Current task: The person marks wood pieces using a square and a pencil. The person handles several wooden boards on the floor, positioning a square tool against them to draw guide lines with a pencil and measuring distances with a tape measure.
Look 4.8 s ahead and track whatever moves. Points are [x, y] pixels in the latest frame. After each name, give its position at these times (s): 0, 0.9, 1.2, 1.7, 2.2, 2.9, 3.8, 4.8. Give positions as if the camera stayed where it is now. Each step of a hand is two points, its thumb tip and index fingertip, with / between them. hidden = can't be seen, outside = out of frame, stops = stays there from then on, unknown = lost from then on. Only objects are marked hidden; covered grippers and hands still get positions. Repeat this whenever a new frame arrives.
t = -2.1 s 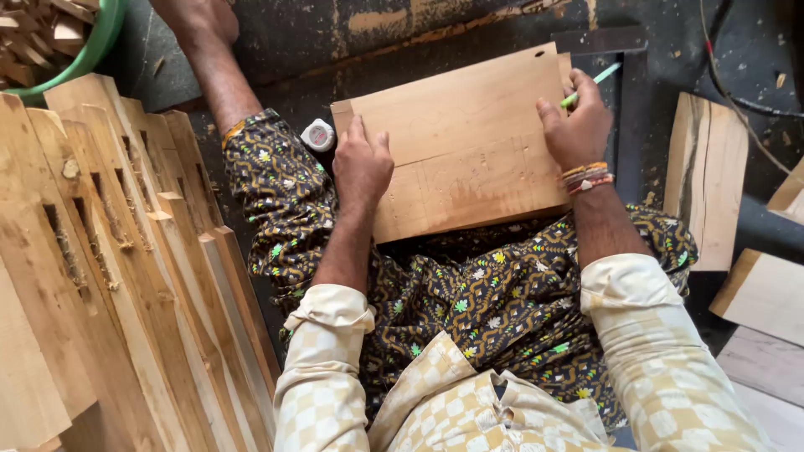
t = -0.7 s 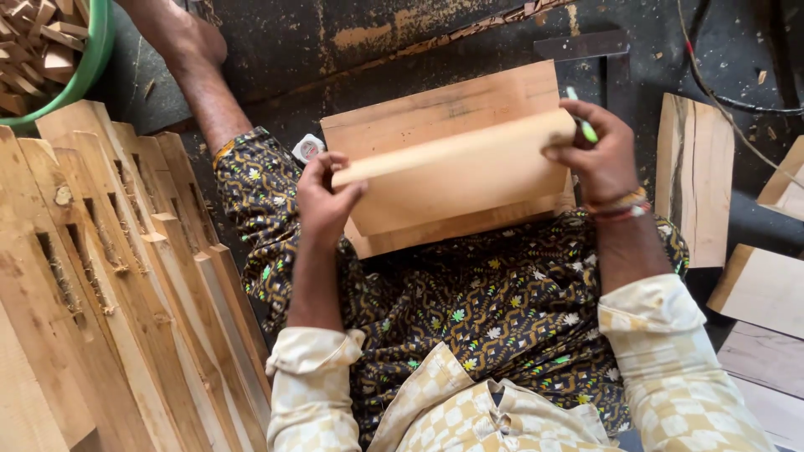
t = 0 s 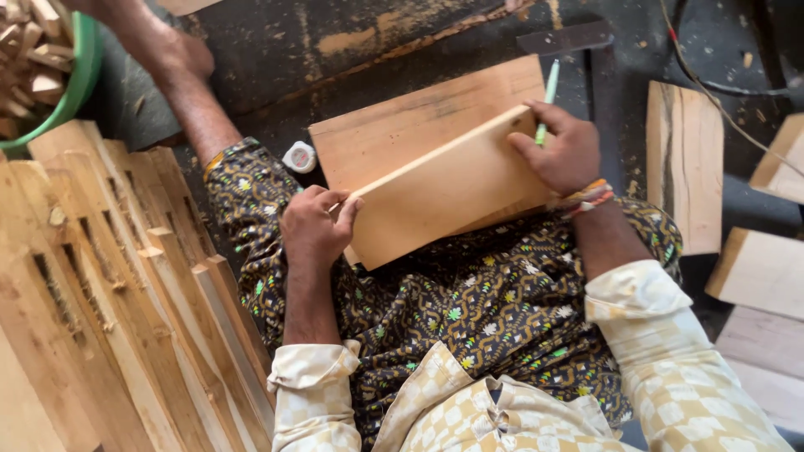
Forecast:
small wooden board with dark knot: [447, 188] [431, 183] [426, 185] [434, 187] [423, 189] [412, 185] [416, 190] [420, 195]
metal try square: [602, 69] [590, 69] [595, 58] [397, 164] [392, 159] [417, 175] [424, 174] [400, 152]
green pencil: [546, 103] [670, 61] [648, 95] [488, 210] [480, 187] [498, 193] [508, 197] [539, 240]
left hand: [358, 201]/[345, 199] [408, 259]/[395, 181] [404, 265]/[392, 184] [394, 196]/[371, 153] [386, 214]/[383, 169] [388, 216]/[397, 164] [391, 217]/[403, 165] [385, 223]/[406, 166]
right hand: [511, 139]/[528, 101] [596, 106]/[637, 72] [598, 124]/[630, 88] [462, 249]/[467, 207] [448, 237]/[449, 191] [459, 243]/[466, 200] [469, 244]/[477, 201] [532, 245]/[536, 234]

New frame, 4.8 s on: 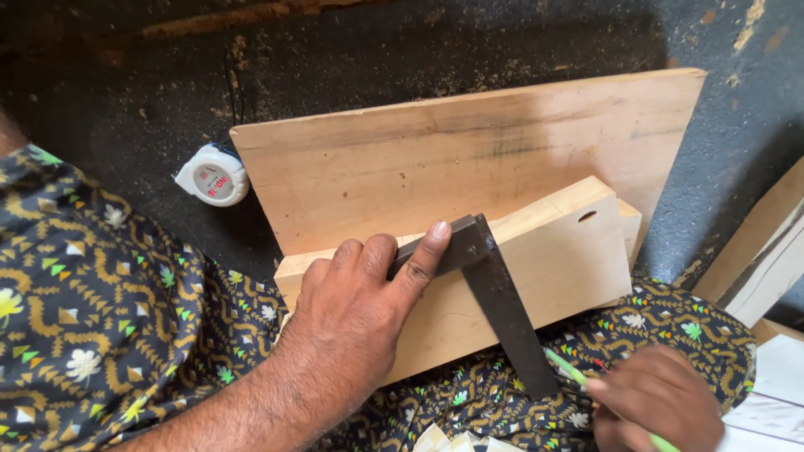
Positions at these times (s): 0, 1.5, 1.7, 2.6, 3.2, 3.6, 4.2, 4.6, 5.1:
small wooden board with dark knot: [462, 289] [416, 300] [416, 301] [418, 300] [416, 306] [419, 306] [427, 309] [428, 302] [426, 301]
metal try square: [492, 282] [518, 278] [517, 279] [520, 287] [516, 292] [443, 305] [447, 312] [448, 306] [445, 300]
green pencil: [609, 399] [595, 339] [596, 341] [624, 333] [624, 388] [600, 376] [619, 394] [604, 386] [498, 363]
left hand: [383, 305]/[446, 222] [430, 293]/[489, 217] [430, 295]/[489, 219] [410, 277]/[481, 209] [414, 270]/[479, 213] [363, 299]/[402, 238] [360, 316]/[403, 246] [356, 307]/[401, 241] [356, 310]/[413, 242]
right hand: [597, 402]/[602, 381] [504, 346]/[553, 341] [508, 344]/[557, 341] [627, 380]/[613, 300] [595, 378]/[603, 358] [567, 335]/[584, 344] [585, 343]/[595, 355] [566, 357]/[572, 336] [440, 366]/[474, 335]

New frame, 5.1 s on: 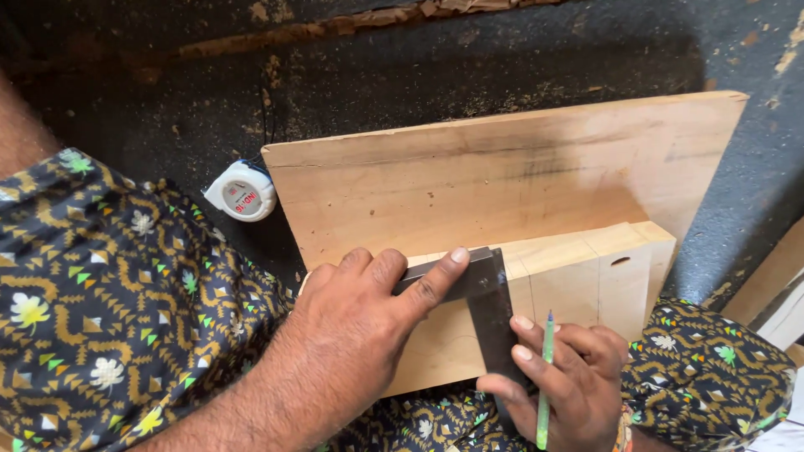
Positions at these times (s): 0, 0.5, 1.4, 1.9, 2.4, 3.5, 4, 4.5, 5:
small wooden board with dark knot: [471, 314] [466, 316] [464, 316] [507, 433] [441, 382] [455, 328] [462, 315] [475, 319] [461, 313]
metal try square: [491, 314] [494, 319] [488, 319] [547, 244] outside outside [571, 259] [545, 256] [542, 253]
green pencil: [545, 379] [562, 382] [626, 362] [579, 331] [732, 287] [710, 295] [561, 331] [717, 373] [648, 306]
left hand: [402, 321]/[460, 256] [394, 321]/[459, 257] [395, 315]/[454, 246] [439, 369]/[389, 313] [376, 349]/[493, 347] [370, 335]/[486, 273] [492, 229]/[528, 165] [507, 222]/[544, 171] [506, 219]/[531, 169]
right hand: [482, 380]/[521, 350] [534, 410]/[548, 328] [589, 362]/[578, 305] [535, 332]/[604, 286] [687, 278]/[755, 261] [664, 293]/[753, 270] [517, 344]/[595, 302] [747, 363]/[736, 307] [646, 297]/[651, 271]

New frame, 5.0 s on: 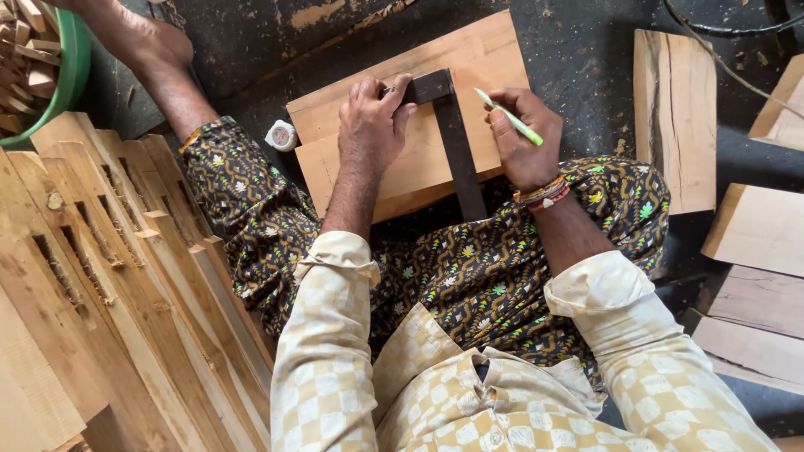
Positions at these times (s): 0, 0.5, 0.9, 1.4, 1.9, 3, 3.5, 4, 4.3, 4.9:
small wooden board with dark knot: [402, 154] [403, 156] [402, 153] [397, 152] [396, 151] [395, 154] [402, 166] [407, 168] [422, 183] [434, 199]
metal try square: [450, 123] [450, 122] [449, 126] [437, 127] [439, 125] [438, 126] [276, 141] [286, 269] [291, 285] [373, 190]
green pencil: [509, 117] [499, 110] [508, 173] [515, 136] [507, 138] [534, 129] [522, 100] [539, 114] [574, 121] [560, 126]
left hand: [413, 105]/[406, 73] [414, 106]/[407, 73] [412, 107]/[405, 74] [409, 109]/[389, 81] [411, 108]/[393, 79] [409, 109]/[391, 79] [285, 172]/[279, 172] [292, 200]/[292, 204] [294, 223]/[295, 225] [323, 233]/[325, 226]
right hand: [496, 108]/[493, 94] [485, 103]/[483, 89] [492, 166]/[490, 169] [501, 128]/[488, 129] [491, 131]/[481, 129] [519, 116]/[506, 123] [488, 105]/[507, 78] [512, 105]/[525, 85] [547, 126]/[563, 92] [534, 146]/[546, 100]

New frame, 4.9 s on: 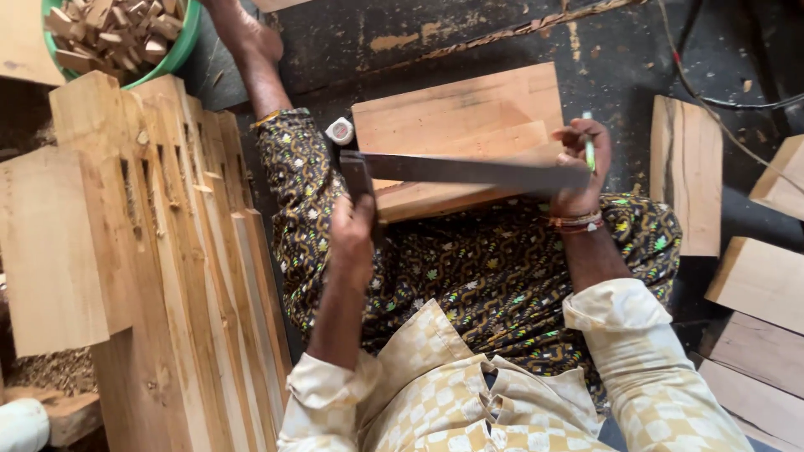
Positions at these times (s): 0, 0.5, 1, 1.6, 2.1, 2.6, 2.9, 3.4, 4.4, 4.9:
small wooden board with dark knot: [471, 188] [445, 177] [447, 176] [444, 173] [451, 174] [450, 175] [452, 175] [452, 175] [465, 175] [459, 173]
metal try square: [421, 169] [467, 150] [440, 146] [418, 143] [417, 145] [416, 146] [417, 146] [417, 145] [411, 92] [499, 183]
green pencil: [589, 143] [531, 175] [534, 177] [534, 174] [535, 170] [536, 168] [537, 167] [538, 167] [403, 134] [576, 233]
left hand: [370, 196]/[371, 194] [484, 217]/[480, 204] [479, 205]/[478, 191] [484, 188]/[475, 151] [487, 181]/[482, 169] [485, 180]/[482, 168] [485, 181]/[482, 171] [486, 183]/[484, 170] [494, 190]/[491, 179] [512, 199]/[491, 169]
right hand: [565, 156]/[580, 121] [493, 228]/[506, 173] [507, 219]/[505, 179] [505, 195]/[511, 174] [502, 194]/[511, 172] [500, 194]/[512, 173] [502, 196]/[514, 174] [504, 195]/[517, 174] [389, 140]/[403, 135] [560, 195]/[542, 198]

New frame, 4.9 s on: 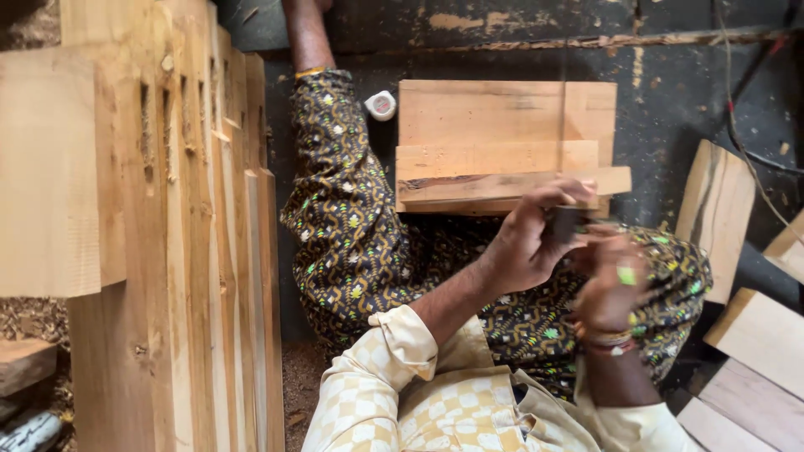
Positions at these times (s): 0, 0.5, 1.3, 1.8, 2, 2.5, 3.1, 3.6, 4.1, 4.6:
small wooden board with dark knot: [513, 188] [513, 188] [520, 195] [522, 195] [521, 195] [520, 196] [528, 196] [561, 192] [524, 158] [512, 170]
metal try square: [564, 207] [586, 165] [572, 141] [576, 137] [573, 135] [572, 137] [555, 137] [655, 205] [757, 186] [653, 143]
green pencil: [626, 274] [591, 253] [662, 226] [656, 211] [673, 212] [666, 195] [715, 204] outside outside [787, 183]
left hand: [589, 232]/[577, 196] [531, 239]/[524, 203] [519, 205]/[567, 172] [523, 202]/[569, 168] [516, 202]/[564, 171] [516, 203]/[566, 170] [510, 200]/[549, 173] [615, 233]/[653, 186] [504, 186]/[512, 171] [502, 221]/[516, 141]
right hand: [619, 232]/[593, 229] [567, 226]/[562, 217] [599, 215]/[649, 208] [592, 209]/[640, 191] [671, 206]/[665, 170] [660, 180]/[645, 164] [704, 193]/[707, 177] [704, 210]/[743, 202] [757, 201]/[775, 211] [713, 197]/[725, 196]

